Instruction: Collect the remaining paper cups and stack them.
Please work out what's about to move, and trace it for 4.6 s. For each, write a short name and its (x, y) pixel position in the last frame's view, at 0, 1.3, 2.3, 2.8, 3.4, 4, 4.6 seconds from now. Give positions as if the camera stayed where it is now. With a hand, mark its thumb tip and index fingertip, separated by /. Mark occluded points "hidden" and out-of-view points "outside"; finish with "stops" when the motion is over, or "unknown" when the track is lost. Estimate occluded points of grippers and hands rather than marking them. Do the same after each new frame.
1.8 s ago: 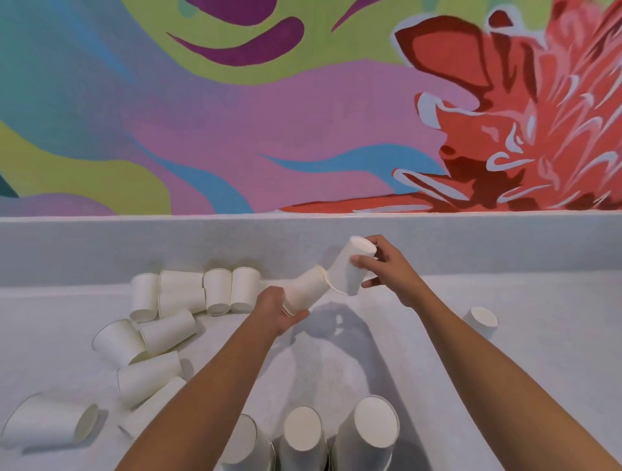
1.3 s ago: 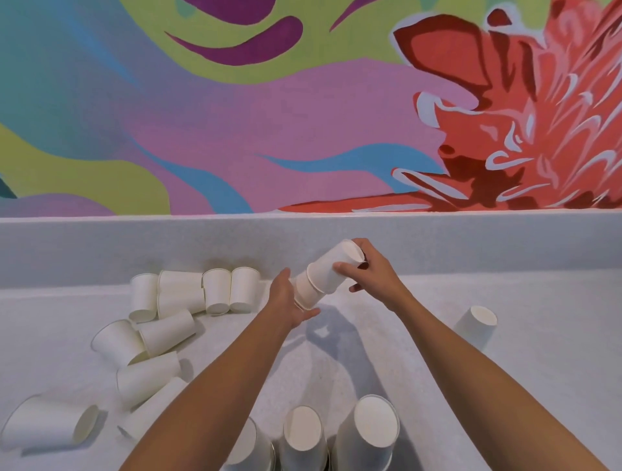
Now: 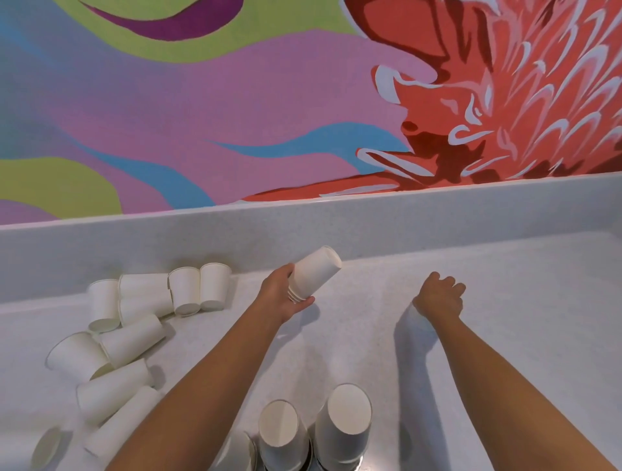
stack of white paper cups: (313, 274) (213, 304) (187, 293) (210, 289) (236, 254) (268, 259) (240, 268)
white paper cup: (215, 285) (215, 285) (224, 294) (200, 243) hidden hidden hidden
white paper cup: (185, 289) (185, 289) (185, 289) (185, 289) (188, 275) (232, 281) hidden
left hand: (299, 269)/(296, 271) (194, 297)/(202, 301) (175, 294)/(187, 290) (203, 286)/(216, 280) (195, 284)/(179, 276) (221, 298)/(209, 277) (223, 279)/(228, 238)
right hand: (420, 297)/(435, 287) (242, 285)/(248, 276) (232, 283)/(216, 272) (190, 250)/(202, 223) (222, 272)/(236, 244) (272, 280)/(277, 248) (240, 298)/(243, 245)

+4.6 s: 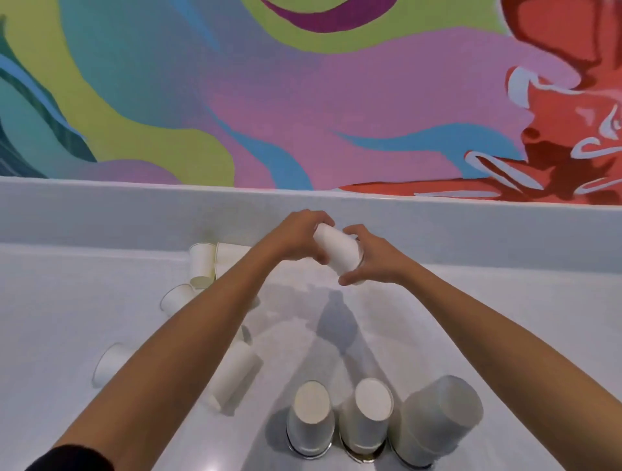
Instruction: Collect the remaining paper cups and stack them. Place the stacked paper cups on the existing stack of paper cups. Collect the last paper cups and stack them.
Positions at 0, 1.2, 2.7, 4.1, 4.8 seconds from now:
stack of white paper cups: (341, 252) (312, 355) (313, 394) (313, 403) (313, 403)
white paper cup: (208, 337) (208, 337) (208, 337) (208, 337) (233, 347)
white paper cup: (231, 375) (231, 375) (231, 375) (287, 310) (304, 310)
left hand: (328, 258)/(333, 222) (332, 399)/(332, 339) (320, 447)/(329, 372) (296, 320)/(271, 291) (222, 372)/(229, 327)
right hand: (338, 279)/(343, 231) (304, 412)/(306, 338) (306, 428)/(308, 374) (282, 295)/(295, 297) (297, 285)/(315, 284)

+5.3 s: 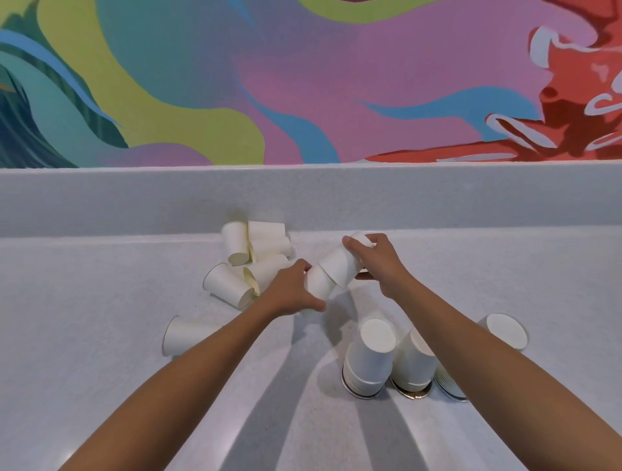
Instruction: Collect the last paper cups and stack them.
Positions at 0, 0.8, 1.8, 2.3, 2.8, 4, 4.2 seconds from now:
white paper cup: (267, 272) (274, 269) (314, 263) hidden hidden hidden hidden
white paper cup: (228, 286) (228, 286) (228, 286) (228, 286) (214, 314) hidden hidden
white paper cup: (345, 260) (345, 262) (335, 255) (318, 259) (313, 261) (304, 255) (304, 258)
white paper cup: (187, 336) (187, 336) (187, 336) (187, 336) (187, 336) (187, 336) (188, 353)
left hand: (329, 305)/(314, 270) (276, 286)/(262, 257) (337, 278)/(307, 231) (250, 279)/(230, 268) (199, 301)/(200, 297) (222, 288)/(206, 278) (192, 336)/(175, 327)
right hand: (344, 237)/(361, 237) (343, 237)/(353, 244) (331, 232)/(346, 240) (313, 235)/(328, 240) (308, 238)/(327, 240) (316, 231)/(323, 243) (313, 235)/(322, 246)

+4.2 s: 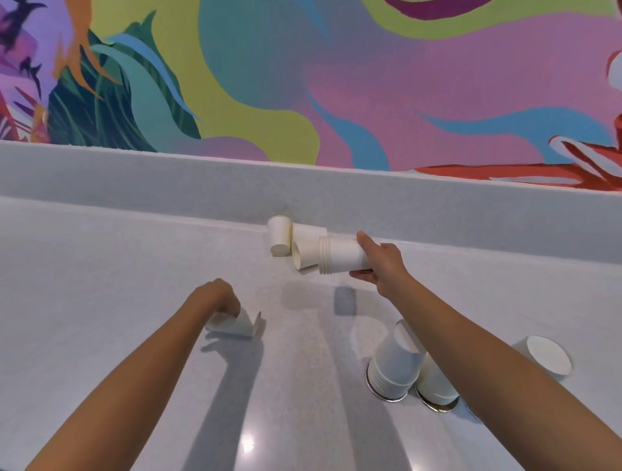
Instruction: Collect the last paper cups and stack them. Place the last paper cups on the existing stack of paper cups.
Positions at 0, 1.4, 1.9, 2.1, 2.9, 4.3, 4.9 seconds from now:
white paper cup: (306, 253) (306, 253) (306, 253) (306, 253) (306, 253) (345, 238) (356, 226)
white paper cup: (345, 254) (453, 257) (485, 305) (482, 317) (458, 353) (450, 364) (450, 364)
left hand: (234, 311)/(220, 300) (427, 274)/(412, 259) (489, 357)/(457, 307) (482, 366)/(455, 320) (461, 351)/(456, 320) (336, 251)/(338, 251) (297, 227)/(288, 220)
right hand: (356, 234)/(362, 247) (458, 227)/(496, 220) (469, 281)/(494, 255) (469, 296)/(490, 269) (470, 333)/(464, 315) (349, 231)/(362, 228) (363, 216)/(377, 221)

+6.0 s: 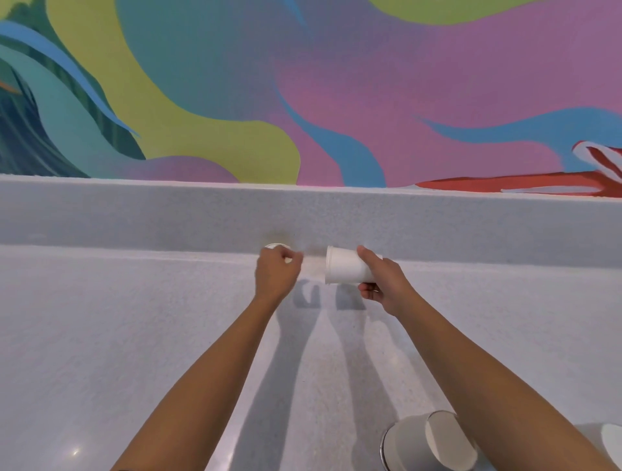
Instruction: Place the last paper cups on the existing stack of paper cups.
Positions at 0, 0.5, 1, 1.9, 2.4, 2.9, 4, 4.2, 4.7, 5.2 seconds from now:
white paper cup: (278, 252) (297, 259) (349, 251) outside outside outside hidden hidden hidden hidden
white paper cup: (350, 265) (366, 255) (426, 249) outside outside outside outside outside outside outside
left hand: (297, 253)/(294, 258) (304, 277)/(278, 258) (357, 262)/(328, 243) (541, 423)/(519, 354) (563, 459)/(543, 378) outside/(530, 395) (533, 406)/(460, 320) (521, 438)/(473, 341) (492, 469)/(457, 383) outside/(433, 423)
right hand: (358, 248)/(361, 262) (374, 238)/(376, 253) (433, 215)/(427, 234) outside outside outside (528, 344)/(536, 326) (481, 381)/(500, 334) (454, 455)/(458, 375) outside/(430, 410)

